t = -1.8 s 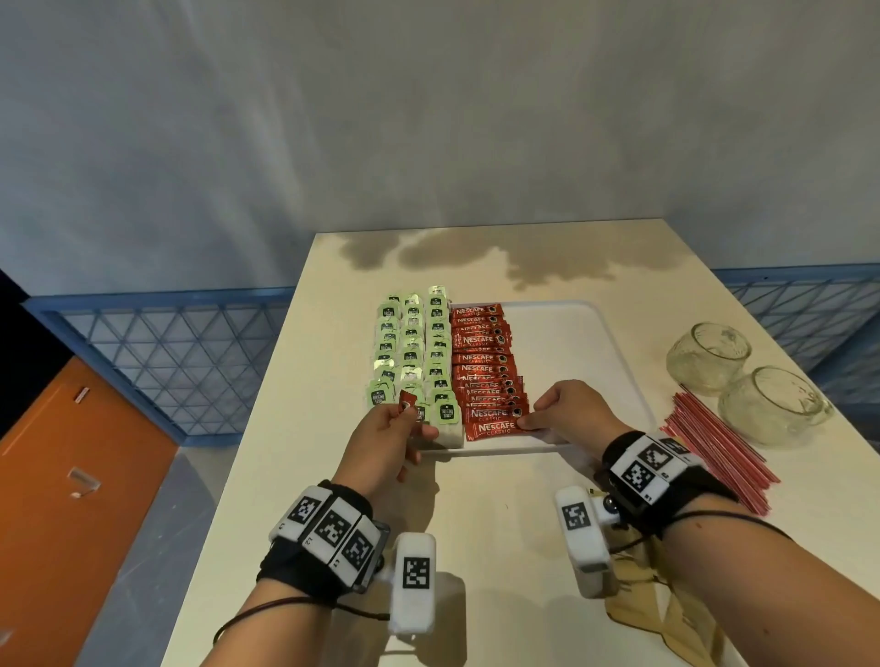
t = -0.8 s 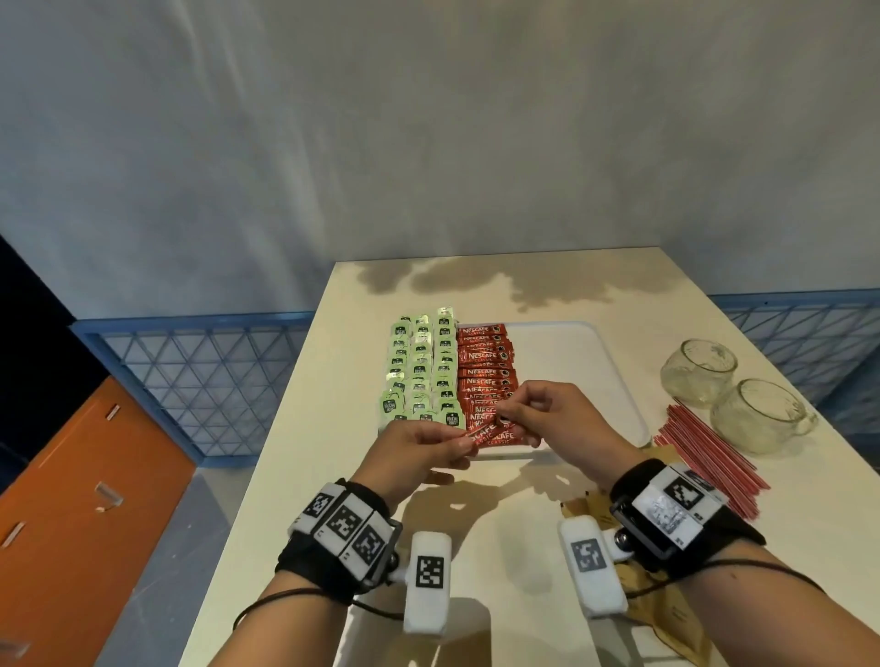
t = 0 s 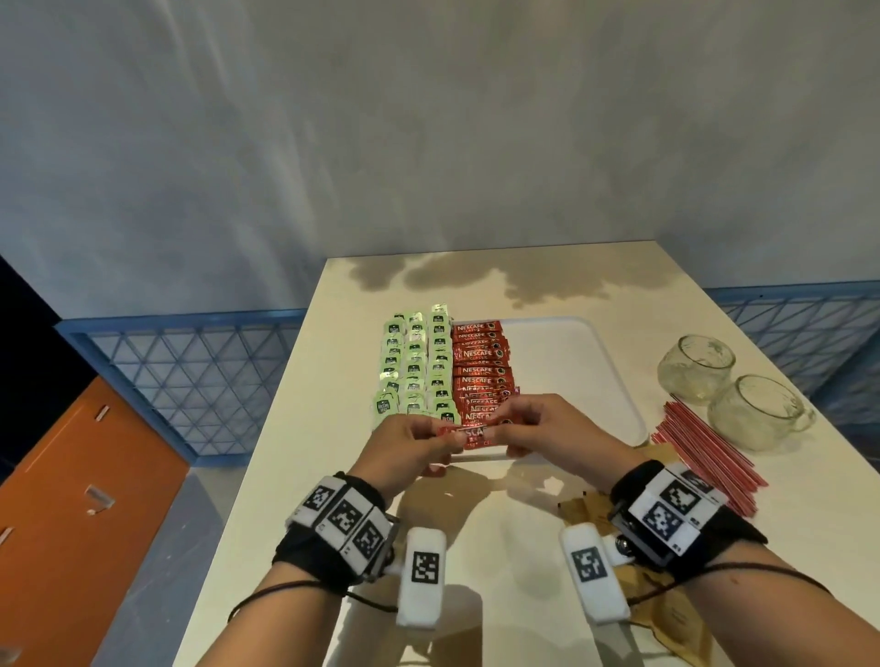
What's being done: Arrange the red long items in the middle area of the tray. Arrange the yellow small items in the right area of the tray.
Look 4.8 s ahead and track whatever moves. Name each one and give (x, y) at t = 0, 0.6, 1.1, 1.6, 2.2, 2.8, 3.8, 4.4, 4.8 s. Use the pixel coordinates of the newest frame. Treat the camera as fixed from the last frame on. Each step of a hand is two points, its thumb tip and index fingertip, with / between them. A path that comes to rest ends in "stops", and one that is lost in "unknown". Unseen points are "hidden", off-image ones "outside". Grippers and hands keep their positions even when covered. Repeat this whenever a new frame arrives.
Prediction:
red Nescafe stick sachet: (472, 436) (500, 432) (506, 444) (504, 444) stops
yellow-brown sugar packet: hidden hidden hidden (624, 593) (624, 593) (624, 593) (622, 596) (585, 518) (525, 414)
yellow-brown sugar packet: hidden hidden hidden hidden (608, 523) (609, 522) (540, 507) (534, 491) (476, 413)
yellow-brown sugar packet: hidden hidden hidden (574, 526) (570, 514) (566, 493) (532, 497) (527, 485) (467, 411)
left hand: (462, 437)/(461, 438) (474, 408)/(462, 401) (493, 428)/(488, 426) (492, 427)/(485, 427) (597, 563)/(573, 486) (560, 505)/(553, 508) (556, 525)/(560, 527) (567, 515)/(558, 502) (513, 420)/(502, 412)
right hand: (485, 433)/(486, 433) (533, 416)/(528, 425) (516, 433)/(535, 425) (536, 410)/(540, 409) (614, 552)/(600, 492) (608, 516)/(613, 512) (633, 621)/(579, 567) (582, 534)/(564, 491) (531, 432)/(538, 426)

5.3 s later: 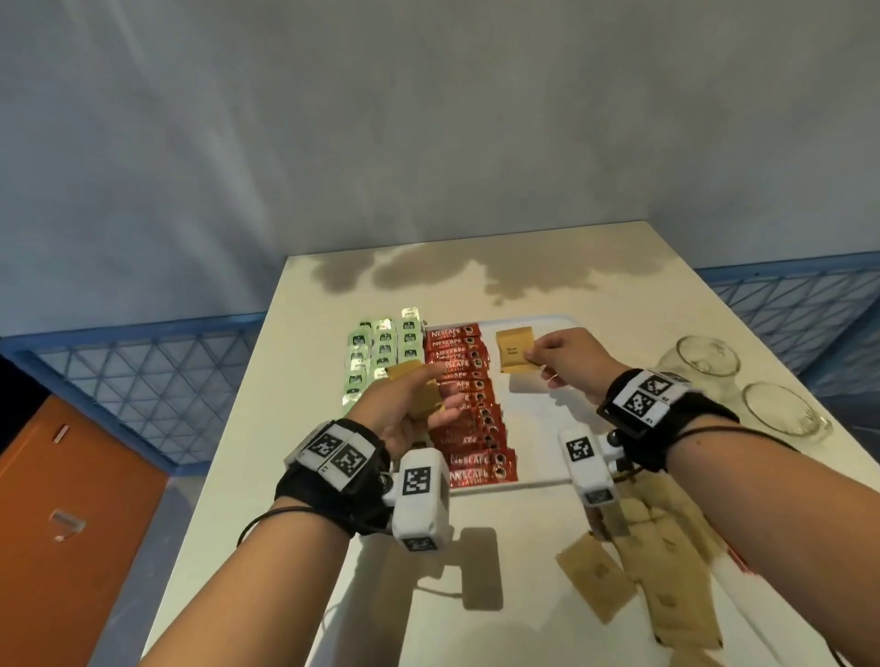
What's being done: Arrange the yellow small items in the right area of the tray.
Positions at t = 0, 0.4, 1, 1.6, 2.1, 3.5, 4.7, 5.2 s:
yellow-brown sugar packet: (516, 349) (501, 340) (494, 336) stops
yellow-brown sugar packet: (419, 392) (414, 371) (444, 363) (463, 390) (482, 401) (523, 336) stops
yellow-brown sugar packet: (408, 377) (407, 359) (413, 364) (387, 379) (438, 391) (436, 385) (476, 417) (516, 350)
left hand: (446, 365)/(444, 375) (412, 355)/(427, 348) (444, 361)/(445, 352) (413, 375)/(410, 364) (468, 392)/(466, 387) (421, 367)/(437, 372) (476, 425)/(478, 415) (447, 377)/(449, 365)
right hand: (528, 354)/(530, 362) (504, 338)/(513, 342) (503, 322)/(507, 330) (481, 377)/(482, 384) (468, 373)/(472, 365) (535, 332)/(546, 338) (494, 394)/(489, 400) (529, 353)/(526, 358)

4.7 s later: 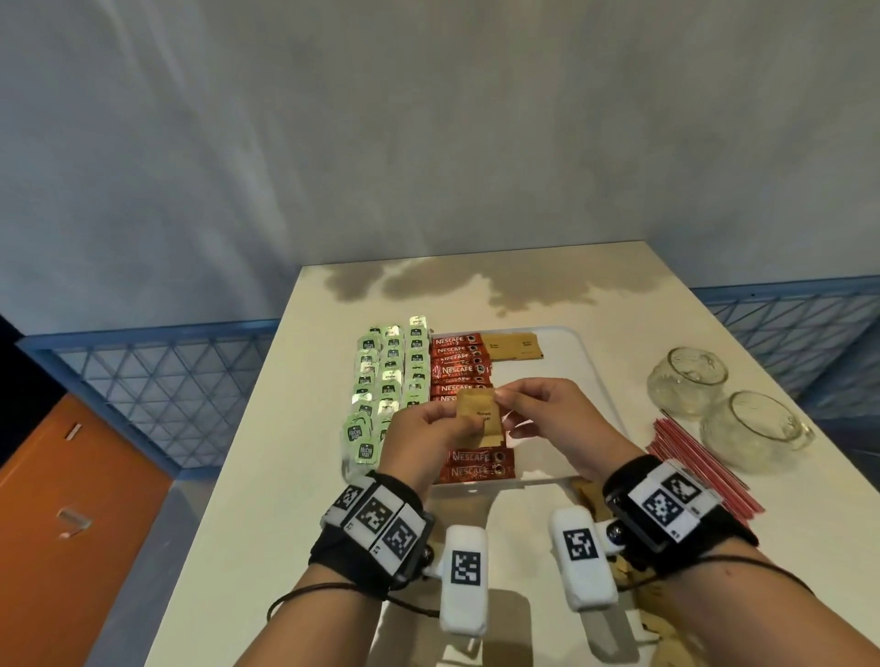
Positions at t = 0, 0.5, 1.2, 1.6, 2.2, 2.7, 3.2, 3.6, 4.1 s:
yellow-brown sugar packet: (478, 415) (517, 358) (503, 357) stops
yellow-brown sugar packet: hidden hidden hidden (670, 604) (670, 604) (670, 604) (670, 604) (666, 610) (628, 561)
yellow-brown sugar packet: hidden hidden hidden hidden (630, 535) (624, 521) (616, 531) (556, 563) (579, 557)
yellow-brown sugar packet: (588, 570) (588, 570) (588, 570) (588, 570) (585, 553) (545, 509) (595, 541) (540, 545) (563, 543)
left hand: (478, 421)/(480, 412) (452, 378)/(454, 367) (439, 381)/(446, 376) (498, 452)/(500, 441) (613, 596)/(565, 523) (562, 539)/(562, 507) (658, 571)/(626, 510) (579, 553)/(591, 555) (646, 598)/(621, 574)
right hand: (495, 394)/(490, 400) (529, 360)/(526, 364) (510, 360)/(518, 364) (569, 412)/(576, 407) (629, 570)/(621, 498) (642, 532)/(635, 510) (638, 554)/(624, 545) (694, 632)/(625, 600) (646, 566)/(642, 554)

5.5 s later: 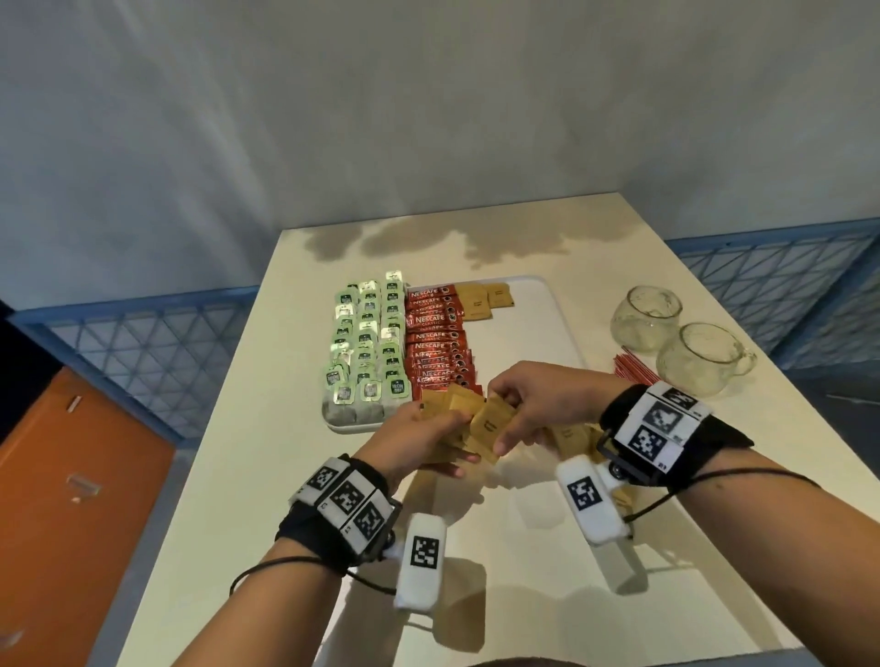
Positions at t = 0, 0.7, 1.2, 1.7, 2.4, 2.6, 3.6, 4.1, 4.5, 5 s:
yellow-brown sugar packet: (491, 425) (495, 302) (501, 301) stops
yellow-brown sugar packet: (465, 406) (424, 331) (415, 337) (429, 334) (467, 348) (468, 340) (480, 315) (473, 311) stops
yellow-brown sugar packet: (443, 404) (411, 331) (398, 337) (409, 332) (397, 325) (426, 333) (418, 348) (417, 344) (430, 337) (456, 361)
yellow-brown sugar packet: (433, 402) (397, 322) (383, 324) (388, 325) (384, 321) (413, 330) (378, 321) (367, 321) (374, 324) (410, 343)
left hand: (470, 413)/(472, 412) (437, 331)/(442, 329) (417, 337)/(426, 327) (423, 325)/(428, 322) (424, 319)/(423, 312) (453, 338)/(448, 335) (394, 334)/(404, 324) (390, 326)/(399, 318) (405, 326)/(408, 316) (438, 353)/(436, 350)
right hand: (495, 451)/(493, 427) (506, 304)/(504, 312) (510, 296)/(521, 315) (499, 293)/(507, 303) (472, 342)/(474, 338) (463, 327)/(461, 329) (489, 316)/(492, 326) (477, 306)/(495, 317) (414, 346)/(414, 337) (463, 364)/(459, 362)

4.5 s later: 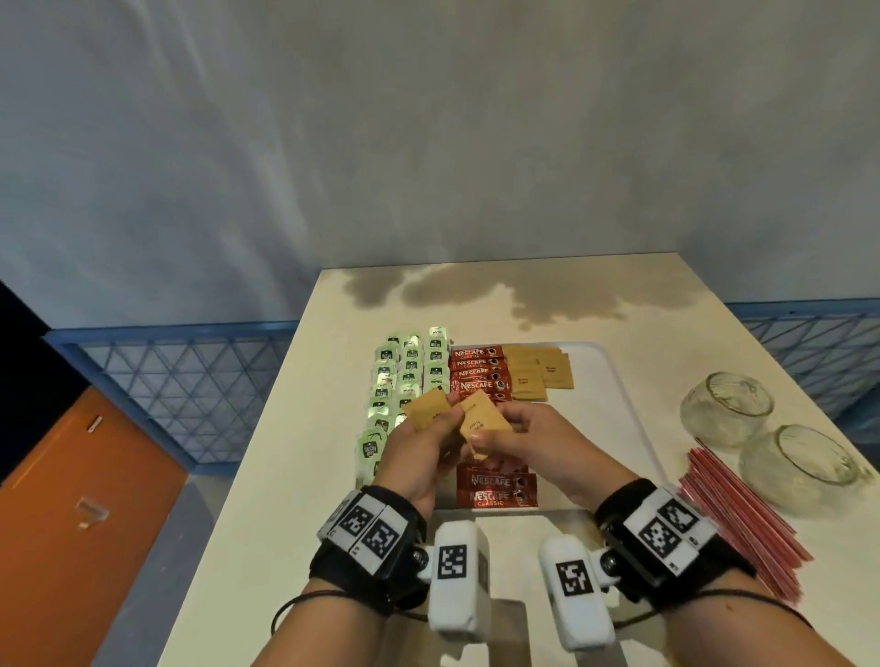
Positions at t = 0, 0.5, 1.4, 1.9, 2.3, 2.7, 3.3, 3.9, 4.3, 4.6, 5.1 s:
yellow-brown sugar packet: (484, 419) (514, 450) (556, 374) stops
yellow-brown sugar packet: (428, 408) (471, 438) (480, 432) (468, 432) (477, 425) (493, 414) (509, 425) (538, 401) stops
left hand: (459, 408)/(462, 395) (500, 450)/(497, 446) (478, 410)/(494, 411) (458, 405)/(475, 398) (461, 403)/(475, 391) (490, 417)/(489, 419) (501, 425)/(495, 422) (459, 417)/(458, 420) (461, 423)/(459, 426) (502, 456)/(499, 454) (664, 561)/(623, 502)
right hand: (471, 436)/(469, 422) (528, 465)/(523, 462) (581, 376)/(580, 389) (570, 385)/(583, 401) (569, 376)/(586, 397) (503, 420)/(513, 428) (513, 425)/(516, 429) (546, 401)/(559, 413) (533, 398)/(551, 407) (569, 418)/(585, 417) (665, 570)/(665, 533)

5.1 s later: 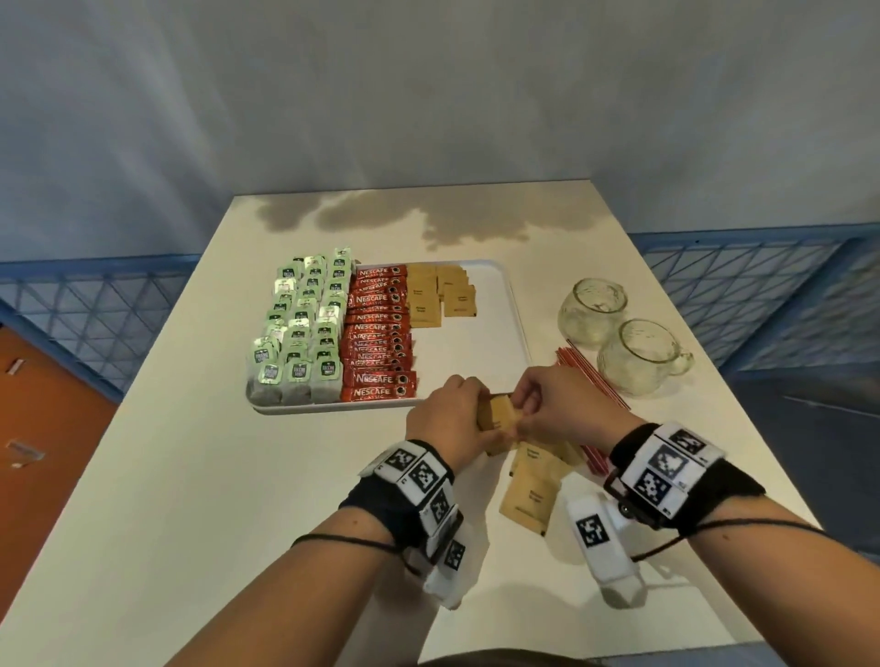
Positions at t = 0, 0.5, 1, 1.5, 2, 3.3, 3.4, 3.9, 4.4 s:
yellow-brown sugar packet: (500, 417) (476, 418) (468, 458) (432, 452) (443, 413) (423, 394) (422, 393) (451, 466) (424, 426)
yellow-brown sugar packet: (529, 498) (529, 498) (527, 496) (516, 499) hidden (512, 506) (512, 506) (512, 506) (482, 453)
yellow-brown sugar packet: hidden hidden (490, 434) (490, 434) hidden (476, 407) (478, 398) (460, 459) (430, 428)
left hand: (510, 431)/(487, 389) (471, 401)/(464, 407) (472, 471)/(457, 466) (434, 449)/(446, 436) (467, 408)/(480, 413) (449, 395)/(456, 398) (447, 391)/(454, 399) (480, 492)/(477, 498) (461, 441)/(452, 431)
right hand: (511, 438)/(515, 410) (491, 432)/(494, 419) (546, 517)/(510, 473) (511, 489)/(514, 478) (479, 419)/(476, 416) (478, 408)/(479, 399) (479, 394)/(476, 391) (491, 495)/(466, 446) (492, 463)/(474, 451)

